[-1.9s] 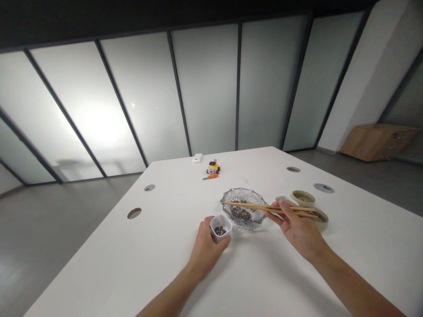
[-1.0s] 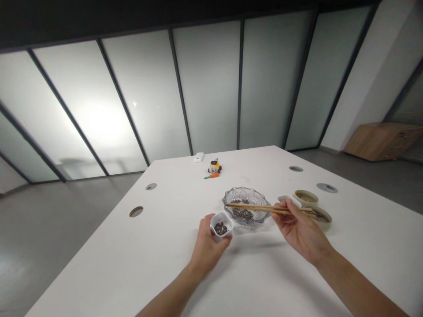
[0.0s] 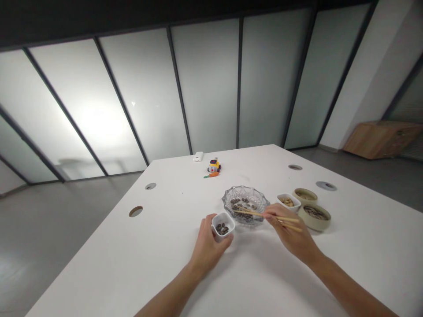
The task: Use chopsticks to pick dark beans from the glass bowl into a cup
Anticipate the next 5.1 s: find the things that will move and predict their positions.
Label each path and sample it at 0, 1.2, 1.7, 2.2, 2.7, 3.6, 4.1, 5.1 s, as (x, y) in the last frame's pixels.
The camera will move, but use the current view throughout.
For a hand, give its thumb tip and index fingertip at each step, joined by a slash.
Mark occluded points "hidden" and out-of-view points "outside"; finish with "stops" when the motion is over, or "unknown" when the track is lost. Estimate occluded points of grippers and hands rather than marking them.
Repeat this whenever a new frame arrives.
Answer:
pair of wooden chopsticks: (268, 217) (268, 215) (277, 208) (273, 212) (279, 207) (273, 210) (276, 206) (269, 215)
right hand: (264, 213)/(261, 219) (262, 214)/(259, 217) (283, 200)/(275, 206) (284, 201)/(277, 209) (282, 198)/(276, 205) (273, 203)/(268, 210) (286, 198)/(279, 205) (267, 213)/(261, 215)

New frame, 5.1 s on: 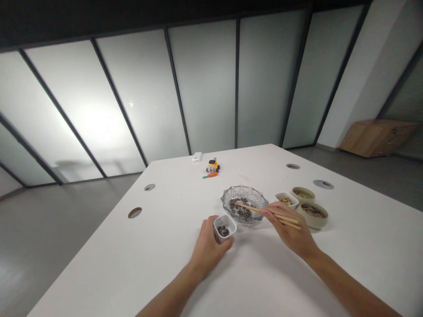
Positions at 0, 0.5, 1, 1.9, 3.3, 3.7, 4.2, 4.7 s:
pair of wooden chopsticks: (267, 214) (265, 215) (266, 215) (279, 207) (277, 207) (259, 214) (264, 209) (277, 207)
right hand: (265, 211)/(259, 214) (261, 214)/(257, 216) (263, 212)/(257, 215) (281, 198)/(272, 208) (277, 201)/(271, 207) (256, 214)/(252, 217) (259, 208)/(256, 210) (278, 196)/(270, 208)

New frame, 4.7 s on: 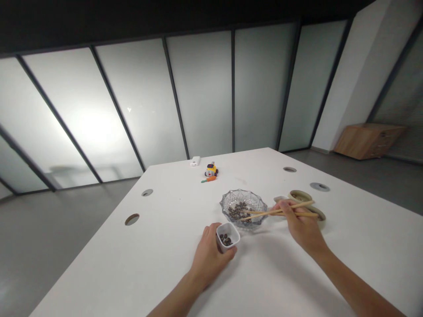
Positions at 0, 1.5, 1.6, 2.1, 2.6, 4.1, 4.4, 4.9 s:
pair of wooden chopsticks: (280, 211) (264, 219) (264, 219) (265, 218) (265, 220) (274, 207) stops
right hand: (280, 200)/(273, 212) (260, 216)/(258, 220) (259, 216)/(257, 220) (264, 213)/(260, 218) (264, 214)/(260, 219) (288, 196)/(288, 201) (283, 195)/(289, 201) (287, 197)/(288, 202)

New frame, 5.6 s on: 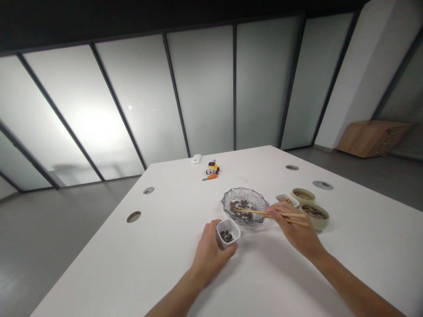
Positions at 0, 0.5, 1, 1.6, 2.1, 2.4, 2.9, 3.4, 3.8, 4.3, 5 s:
pair of wooden chopsticks: (272, 214) (274, 214) (274, 213) (264, 218) (264, 217) (263, 218) (267, 215) (276, 214) (274, 209) (275, 210) (270, 212)
right hand: (268, 208)/(265, 214) (270, 209)/(266, 214) (282, 202)/(276, 208) (258, 215)/(255, 218) (259, 215)/(256, 217) (258, 216)/(255, 219) (266, 212)/(261, 216) (283, 201)/(277, 210) (271, 206)/(269, 208) (270, 207)/(267, 210) (266, 211)/(262, 214)

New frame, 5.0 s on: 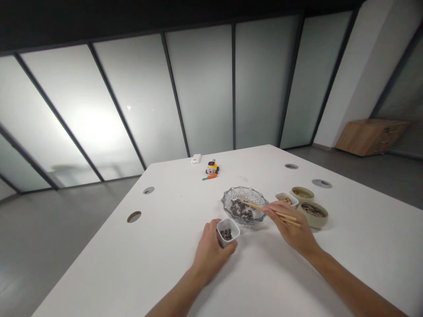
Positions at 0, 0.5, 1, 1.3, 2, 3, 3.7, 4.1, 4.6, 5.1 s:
pair of wooden chopsticks: (270, 210) (277, 203) (268, 211) (268, 211) (276, 208) (264, 213) (268, 214) (268, 214) (264, 217) (265, 215)
right hand: (266, 210)/(262, 213) (284, 196)/(279, 202) (278, 201)/(277, 207) (278, 201)/(277, 206) (275, 203)/(270, 208) (261, 213)/(257, 214) (268, 211)/(261, 215) (268, 211)/(260, 213) (262, 215)/(256, 218) (264, 214)/(259, 215)

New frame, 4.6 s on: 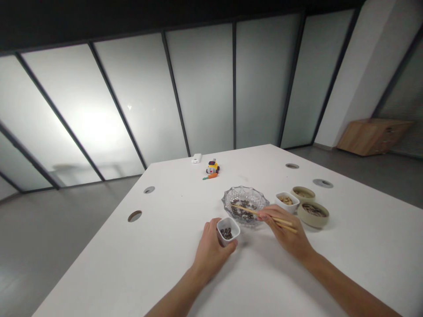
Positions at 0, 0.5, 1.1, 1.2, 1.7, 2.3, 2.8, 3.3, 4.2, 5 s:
right hand: (263, 214)/(257, 218) (265, 213)/(259, 214) (262, 215)/(255, 217) (265, 214)/(257, 214) (260, 213)/(257, 216) (270, 210)/(265, 216) (268, 210)/(263, 215) stops

